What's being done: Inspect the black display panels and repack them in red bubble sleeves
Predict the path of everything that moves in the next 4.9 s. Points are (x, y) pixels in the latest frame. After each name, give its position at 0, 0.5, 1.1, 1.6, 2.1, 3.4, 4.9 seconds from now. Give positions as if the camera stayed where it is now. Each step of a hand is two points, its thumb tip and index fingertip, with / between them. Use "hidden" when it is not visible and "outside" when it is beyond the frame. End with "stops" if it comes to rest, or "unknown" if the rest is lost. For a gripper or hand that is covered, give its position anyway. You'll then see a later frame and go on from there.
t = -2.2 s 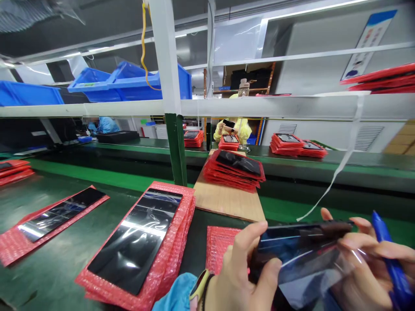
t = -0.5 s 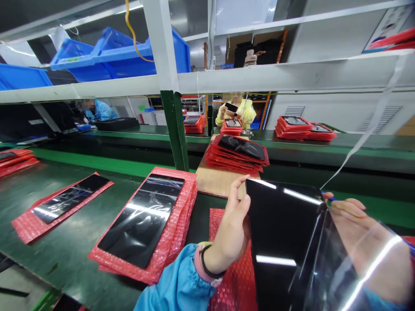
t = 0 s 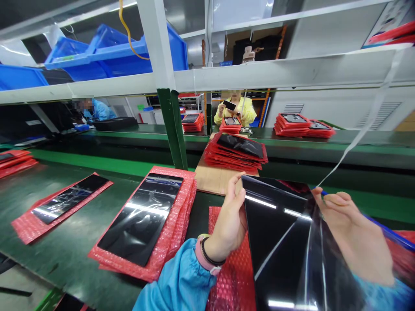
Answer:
black display panel with clear film: (289, 249) (286, 261) (244, 276) (245, 275) (243, 277) (144, 213) (142, 217)
blue pen: (373, 223) (346, 219) (299, 224) (301, 227) (279, 261) (293, 268) (313, 290)
red bubble sleeve: (233, 268) (233, 268) (233, 268) (233, 268) (261, 300) (147, 221) (144, 222)
left hand: (244, 186)/(243, 175) (255, 199)/(243, 179) (226, 223)/(222, 210) (214, 240)/(209, 222) (217, 255)/(214, 244) (137, 190)/(139, 177) (247, 263)/(242, 233)
right hand: (328, 200)/(342, 199) (304, 204)/(318, 194) (285, 213)/(282, 211) (285, 214)/(285, 210) (259, 253)/(257, 239) (279, 245)/(263, 237) (287, 266)/(273, 273)

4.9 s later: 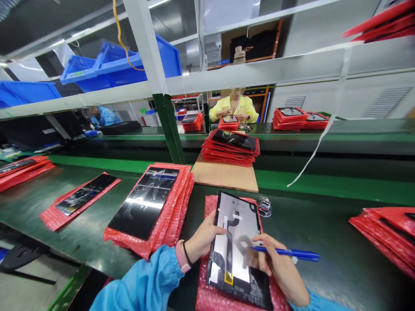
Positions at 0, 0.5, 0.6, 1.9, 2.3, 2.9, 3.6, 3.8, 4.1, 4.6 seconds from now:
black display panel with clear film: (237, 247) (250, 204) (250, 203) (268, 183) (286, 185) (237, 171) (233, 169) (235, 172) (234, 172) (227, 188)
blue pen: (285, 252) (363, 252) (363, 251) (323, 216) (322, 218) (321, 221) (288, 220) (289, 222) (295, 226) (299, 225)
left hand: (231, 234)/(230, 213) (231, 184)/(226, 169) (231, 183)/(226, 168) (264, 232)/(272, 235) (218, 166)/(219, 173) (192, 165)/(193, 164) (181, 162)/(184, 161) (181, 161)/(183, 159) (181, 161)/(182, 159) (182, 162)/(183, 165)
right hand: (265, 235)/(256, 244) (301, 207)/(282, 199) (299, 207)/(282, 198) (302, 202)/(274, 185) unknown

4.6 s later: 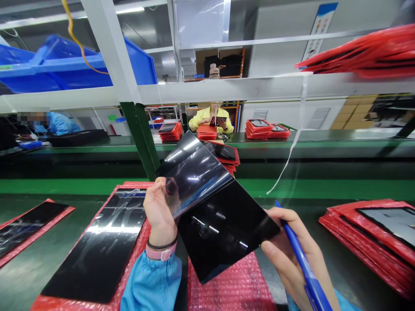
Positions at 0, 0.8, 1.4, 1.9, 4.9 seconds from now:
black display panel with clear film: (214, 212) (221, 232) (220, 231) (219, 228) (261, 242)
blue pen: (301, 257) (307, 260) (275, 261) (264, 262) (317, 208)
left hand: (160, 183)/(160, 187) (173, 186)/(175, 194) (176, 187)/(185, 198) (181, 192)/(188, 204) (216, 206)/(217, 183)
right hand: (262, 234)/(267, 217) (262, 232)/(262, 226) (238, 245)/(249, 206) (235, 248)/(258, 218) (293, 196)/(304, 196)

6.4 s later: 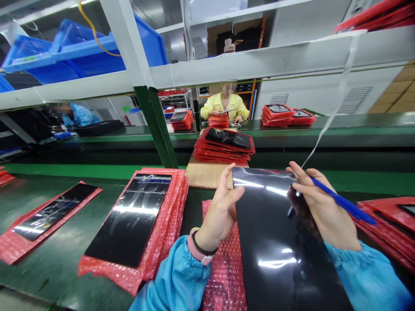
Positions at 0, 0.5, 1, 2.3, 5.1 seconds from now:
black display panel with clear film: (279, 242) (235, 256) (234, 256) (235, 256) (135, 205)
blue pen: (338, 200) (288, 207) (289, 212) (287, 269) hidden
red bubble sleeve: (224, 263) (224, 263) (224, 263) (244, 270) (139, 204)
left hand: (245, 186)/(234, 164) (218, 208)/(215, 198) (213, 231)/(203, 212) (233, 246)/(231, 224) unknown
right hand: (292, 183)/(308, 173) (272, 195)/(271, 193) (272, 201)/(273, 196) (258, 247)/(254, 236) unknown

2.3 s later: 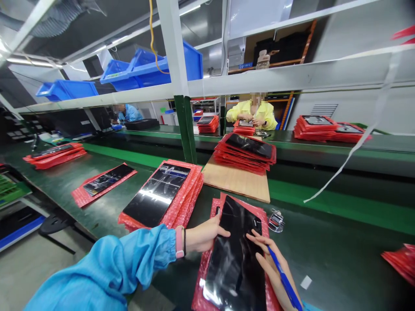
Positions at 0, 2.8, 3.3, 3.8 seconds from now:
black display panel with clear film: (236, 257) (159, 188) stops
red bubble sleeve: (237, 257) (161, 189) stops
stack of panels in red sleeves: (246, 153) hidden hidden (250, 141)

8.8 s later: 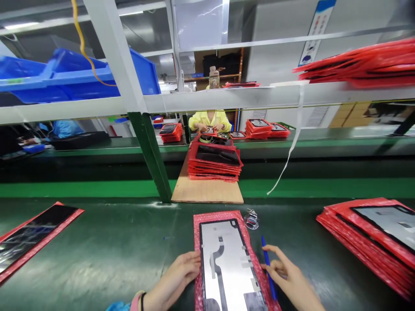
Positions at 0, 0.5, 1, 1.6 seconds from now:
black display panel with clear film: (228, 266) (224, 265) (221, 209) (224, 207)
blue pen: (268, 268) (268, 268) (325, 265) (301, 249)
left hand: (201, 268)/(202, 255) (220, 249)/(218, 236) (202, 194)/(203, 182) (200, 188)/(200, 177)
right hand: (265, 264)/(261, 251) (261, 268)/(251, 254) (327, 268)/(319, 271) (257, 218)/(274, 242)

